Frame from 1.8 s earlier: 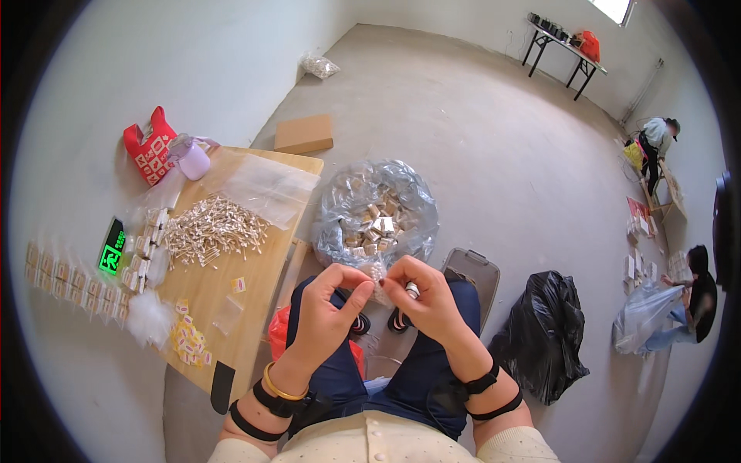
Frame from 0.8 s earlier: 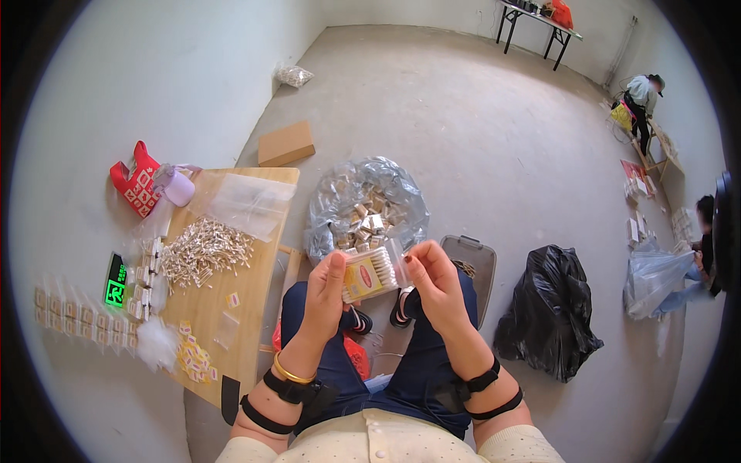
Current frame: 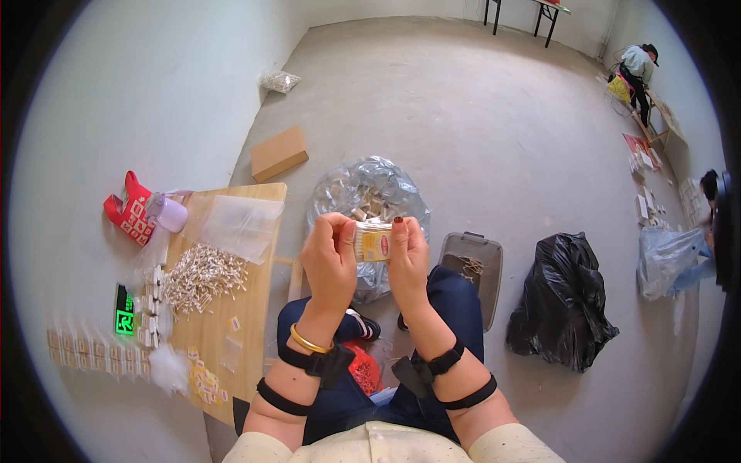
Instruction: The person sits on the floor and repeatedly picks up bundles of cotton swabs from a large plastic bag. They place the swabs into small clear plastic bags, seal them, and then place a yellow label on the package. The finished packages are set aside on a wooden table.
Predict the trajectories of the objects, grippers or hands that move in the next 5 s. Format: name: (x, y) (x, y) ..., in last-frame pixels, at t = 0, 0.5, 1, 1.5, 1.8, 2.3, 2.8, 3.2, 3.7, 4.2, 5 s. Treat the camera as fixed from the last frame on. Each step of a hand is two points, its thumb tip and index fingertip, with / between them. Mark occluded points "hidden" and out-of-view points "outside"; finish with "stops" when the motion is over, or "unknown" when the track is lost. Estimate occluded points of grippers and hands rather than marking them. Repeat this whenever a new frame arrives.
small clear zip bag: (372, 243) (398, 224) (411, 220) (417, 219) (425, 216) (412, 238) (394, 237) (333, 268) (227, 359) stops
bundle of cotton swabs: (373, 243) (400, 229) (412, 227) (427, 227) (467, 233) (462, 270) hidden hidden hidden hidden hidden
yellow paper label: (375, 244) (406, 220) (418, 215) (424, 213) (429, 212) (416, 233) (394, 232) (325, 267) (241, 321) (234, 325) (234, 325)
left hand: (349, 220)/(344, 229) (377, 202)/(376, 213) (399, 199)/(395, 210) (414, 204)/(409, 212) (415, 210)/(411, 214) (410, 230)/(406, 233) (385, 233)/(381, 238) (321, 266)/(316, 269) (223, 357)/(224, 362) (226, 368)/(204, 364) (326, 221)/(330, 221)
right hand: (401, 221)/(390, 235) (427, 208)/(412, 217) (435, 207)/(420, 218) (451, 208)/(437, 220) (491, 218)/(477, 227) (496, 272)/(495, 279) (416, 233)/(411, 230) (344, 268)/(346, 267) (253, 314)/(256, 309) (328, 259)/(329, 261) (376, 258)/(374, 257)

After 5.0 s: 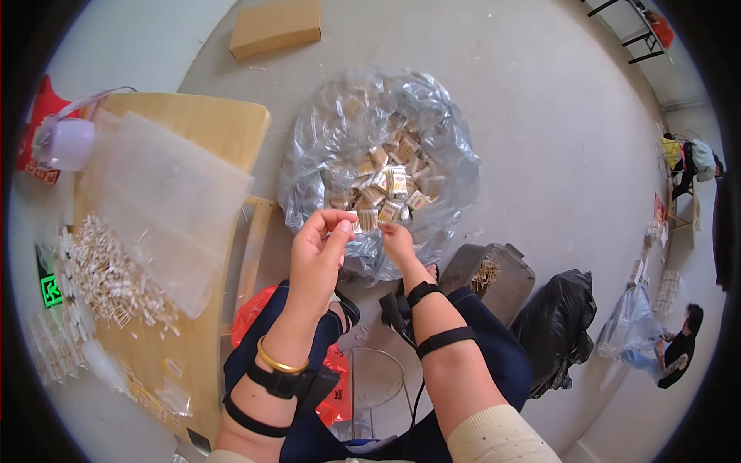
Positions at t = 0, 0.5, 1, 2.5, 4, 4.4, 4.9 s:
small clear zip bag: (390, 212) (362, 193) (514, 105) (527, 162) (471, 153) (456, 153) (431, 156)
bundle of cotton swabs: (390, 212) (362, 193) (513, 106) (526, 165) (470, 154) (456, 153) (431, 156)
left hand: (348, 221)/(355, 218) (340, 214)/(348, 215) (442, 420)/(443, 395) (442, 239)/(452, 215) (441, 232)/(418, 176) (446, 215)/(426, 208) (437, 205)/(427, 217)
right hand: (385, 231)/(380, 225) (369, 225)/(378, 225) (507, 105)/(499, 101) (457, 239)/(459, 195) (457, 229)/(449, 212) (485, 199)/(460, 214) (472, 202)/(459, 229)

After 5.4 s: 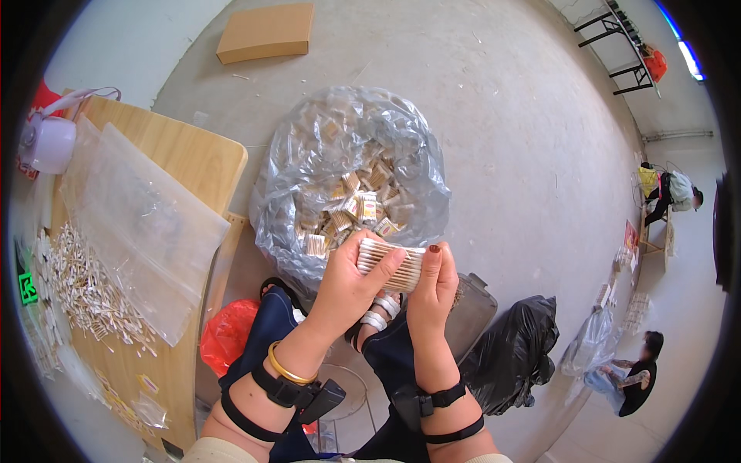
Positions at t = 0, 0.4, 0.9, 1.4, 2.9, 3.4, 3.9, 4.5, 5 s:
small clear zip bag: (390, 264) (402, 259) (402, 266) (411, 288) (388, 258) (393, 261) (400, 266) (394, 268) (389, 262)
bundle of cotton swabs: (390, 264) (402, 259) (402, 268) (411, 289) (385, 257) (393, 262) (403, 266) (400, 269) (392, 261)
left hand: (401, 252)/(390, 256) (420, 268)/(406, 249) (405, 279)/(420, 242) (401, 291)/(412, 263) (363, 221)/(371, 242) (374, 236)/(375, 246) (379, 237)/(397, 260) (382, 239)/(377, 256) (356, 259)/(352, 257)
right hand: (432, 247)/(422, 269) (444, 245)/(418, 250) (435, 248)/(427, 239) (406, 302)/(412, 261) (422, 269)/(418, 272) (420, 248)/(414, 245) (445, 246)/(424, 252) (440, 247)/(419, 259) (436, 228)/(415, 223)

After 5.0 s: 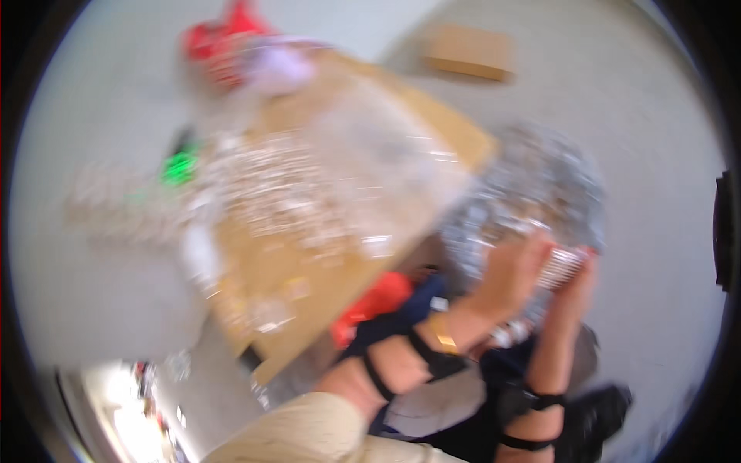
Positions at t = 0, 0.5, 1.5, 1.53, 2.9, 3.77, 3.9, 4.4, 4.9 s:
small clear zip bag: (558, 267) (267, 383) (221, 438) (223, 438) (213, 454) outside outside outside outside
bundle of cotton swabs: (560, 267) (288, 359) (236, 420) (238, 420) (230, 439) outside outside outside outside
left hand: (551, 249)/(546, 249) (221, 398)/(210, 394) (192, 444)/(187, 439) (191, 444)/(187, 437) (187, 432)/(196, 425) outside outside outside outside
right hand: (590, 258)/(577, 250) (342, 308)/(357, 259) (263, 393)/(278, 343) (265, 392)/(282, 342) (244, 422)/(242, 418) outside outside outside outside/(562, 460)

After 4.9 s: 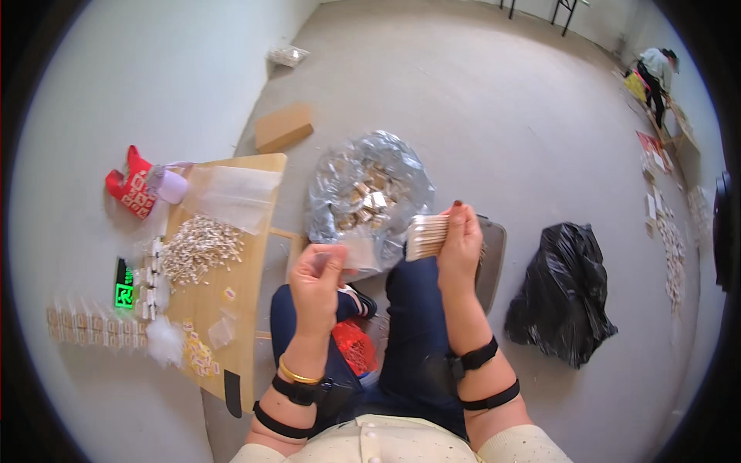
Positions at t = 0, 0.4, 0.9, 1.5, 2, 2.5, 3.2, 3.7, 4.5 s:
small clear zip bag: (355, 255) (327, 269) (320, 274) (242, 331) (216, 337) (228, 336) (221, 337) stops
bundle of cotton swabs: (430, 236) (474, 257) hidden hidden hidden hidden hidden hidden hidden
yellow paper label: (359, 253) (326, 273) (320, 275) (247, 329) (241, 295) (226, 299) stops
clear packet of cotton swabs: hidden hidden hidden hidden hidden hidden (326, 234) (337, 232) (349, 230)
left hand: (341, 250)/(342, 253) (311, 268)/(314, 272) (307, 272)/(309, 276) (236, 329)/(241, 329) (213, 339)/(218, 339) (230, 338)/(220, 336) (205, 324)/(187, 313) (323, 190)/(332, 187) (341, 232)/(339, 230)
right hand: (460, 207)/(445, 222) (494, 258)/(488, 264) (350, 259)/(342, 261) (250, 320)/(256, 321) (243, 288)/(247, 288) (252, 288)/(237, 291) (360, 233)/(357, 232) (370, 233)/(368, 233) (347, 237)/(353, 237)

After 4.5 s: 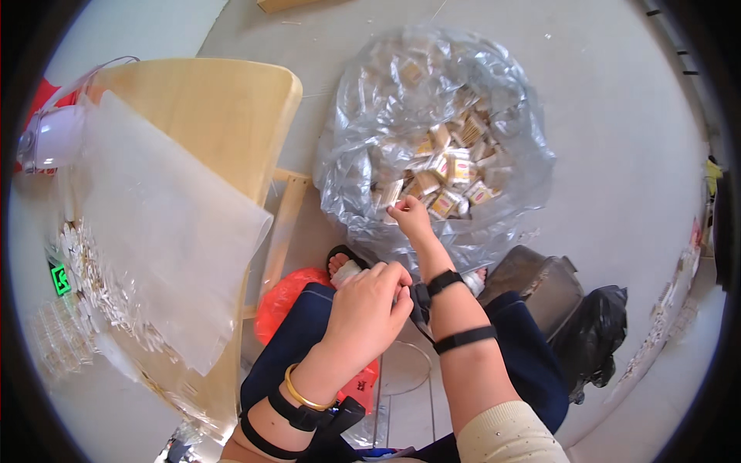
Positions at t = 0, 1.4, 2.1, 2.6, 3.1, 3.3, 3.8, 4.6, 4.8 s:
clear packet of cotton swabs: (391, 193) (505, 307) (533, 319) (526, 280) (494, 284) (502, 297) (496, 286) (458, 253) (459, 252)
left hand: (405, 293)/(402, 288) (508, 314)/(486, 283) (545, 349)/(530, 291) (522, 309)/(509, 285) (482, 290)/(479, 284) (481, 279)/(478, 258) (471, 265)/(469, 266) (441, 233)/(445, 238) (447, 229)/(432, 246)
right hand: (387, 208)/(396, 212) (574, 276)/(541, 285) (597, 285)/(566, 292) (524, 293)/(533, 299) (495, 310)/(509, 312) (529, 295)/(531, 301) (569, 266)/(539, 257) (545, 247)/(519, 243) (545, 244)/(517, 240)

